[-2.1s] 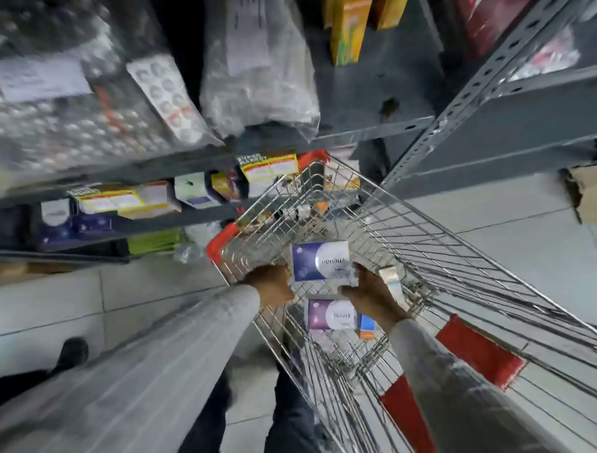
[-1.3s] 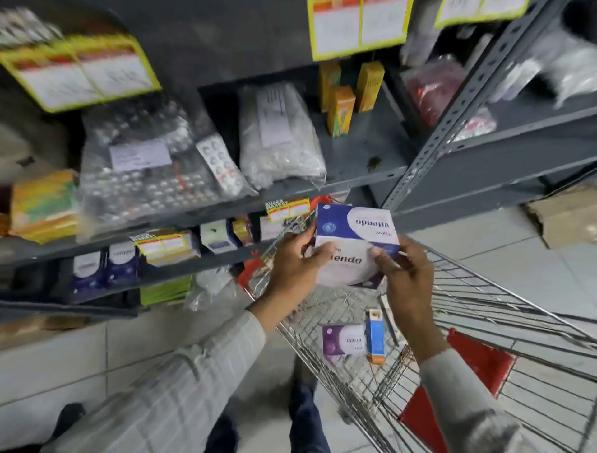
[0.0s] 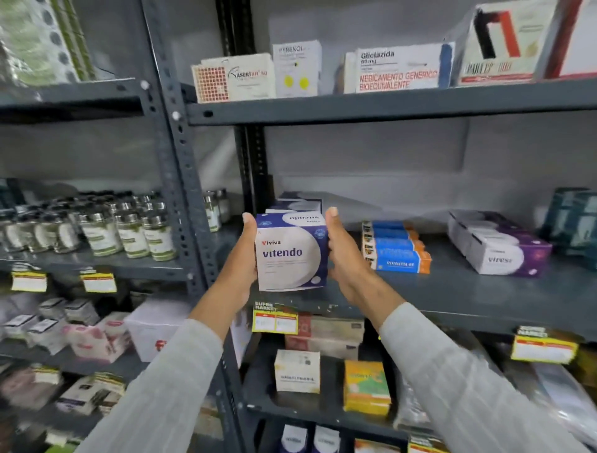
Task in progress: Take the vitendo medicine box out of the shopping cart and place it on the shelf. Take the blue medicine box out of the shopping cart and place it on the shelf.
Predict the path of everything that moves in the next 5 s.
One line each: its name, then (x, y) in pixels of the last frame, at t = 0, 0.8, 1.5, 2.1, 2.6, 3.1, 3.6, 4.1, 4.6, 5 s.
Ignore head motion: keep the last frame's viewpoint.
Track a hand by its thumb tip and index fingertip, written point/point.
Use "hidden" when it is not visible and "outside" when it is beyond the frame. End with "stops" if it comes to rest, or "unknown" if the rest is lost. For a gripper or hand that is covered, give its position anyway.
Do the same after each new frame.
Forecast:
blue and orange Vivalyn box: hidden hidden outside outside outside outside (444, 280) (405, 278) (413, 280) (413, 280)
left hand: (247, 211)/(284, 225) (314, 269)/(309, 255) outside outside outside outside/(583, 409) (371, 298)/(357, 282) (369, 299)/(356, 283) (506, 412)/(503, 379) outside
right hand: (328, 210)/(301, 230) (428, 285)/(416, 276) outside outside outside outside (477, 291)/(468, 270) (432, 282)/(424, 263) (579, 401)/(554, 384) outside

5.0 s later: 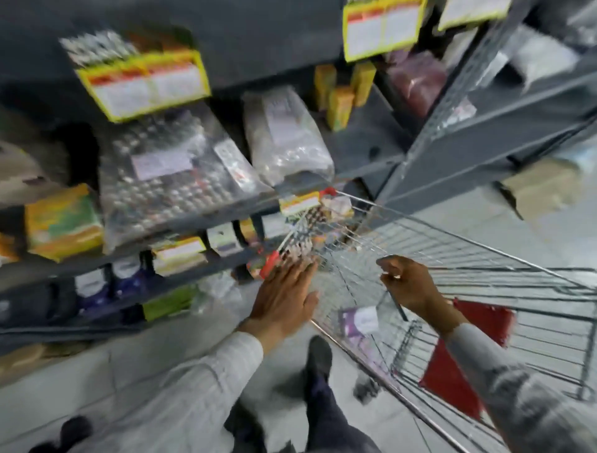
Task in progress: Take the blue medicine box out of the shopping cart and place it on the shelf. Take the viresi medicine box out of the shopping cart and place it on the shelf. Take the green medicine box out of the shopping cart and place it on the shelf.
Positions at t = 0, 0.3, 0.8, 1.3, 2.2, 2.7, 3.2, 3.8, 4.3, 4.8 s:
purple and white Viresi box: (359, 321) (359, 321) (355, 320) (366, 284) outside outside stops
teal green and white medicine box: (401, 295) (401, 295) (401, 295) (401, 295) (401, 295) (401, 295) (401, 295) (400, 291) (389, 298) (377, 259)
left hand: (317, 290)/(313, 260) (331, 301)/(325, 279) (328, 304)/(322, 284) (326, 275)/(321, 254) outside outside (304, 249)/(315, 218) (342, 299)/(333, 283) (336, 300)/(329, 288) (346, 280)/(351, 264)
right hand: (386, 280)/(378, 266) (387, 327)/(381, 303) (372, 332)/(365, 304) (380, 314)/(383, 264) outside outside (375, 216)/(371, 205) (408, 311)/(409, 301) (387, 307)/(401, 294) (385, 286)/(391, 252)

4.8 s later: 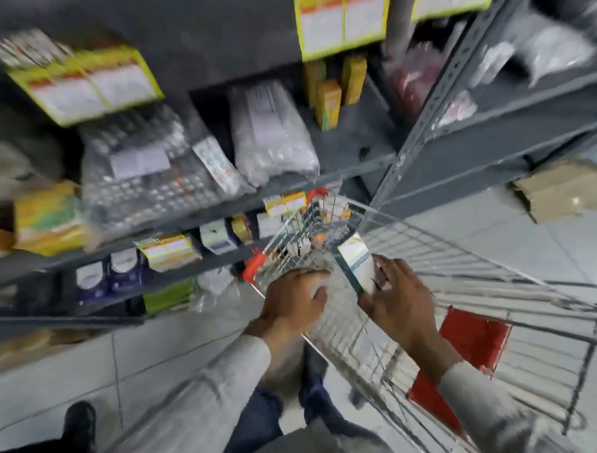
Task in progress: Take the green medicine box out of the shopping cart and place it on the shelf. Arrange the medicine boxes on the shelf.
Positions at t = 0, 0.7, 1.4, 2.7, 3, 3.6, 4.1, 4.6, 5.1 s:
teal green and white medicine box: (358, 265) outside outside outside stops
left hand: (324, 286)/(331, 269) outside outside outside outside outside outside outside outside
right hand: (363, 295)/(372, 260) outside outside outside outside outside outside outside outside

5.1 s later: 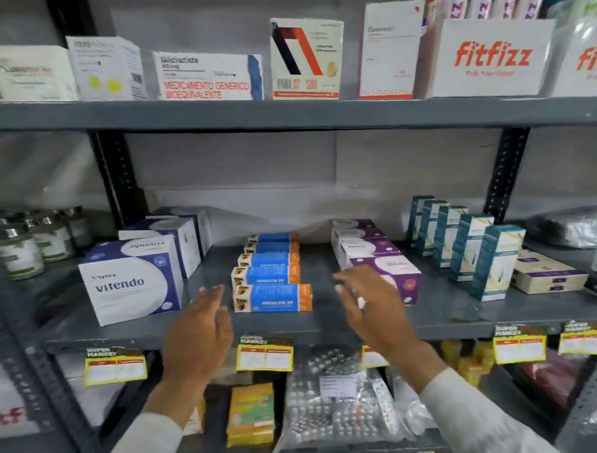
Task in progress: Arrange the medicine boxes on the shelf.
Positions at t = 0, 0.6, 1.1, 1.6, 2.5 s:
blue and orange Vivalyn box: (272, 298) (257, 298) (245, 299) stops
left hand: (221, 310)/(221, 293) (205, 319)/(204, 308) (165, 312)/(169, 299) (59, 274)/(102, 274) (55, 278)/(79, 270)
right hand: (340, 286)/(336, 274) (282, 304)/(282, 289) (275, 298)/(273, 276) (156, 315)/(162, 274) (147, 318)/(161, 274)

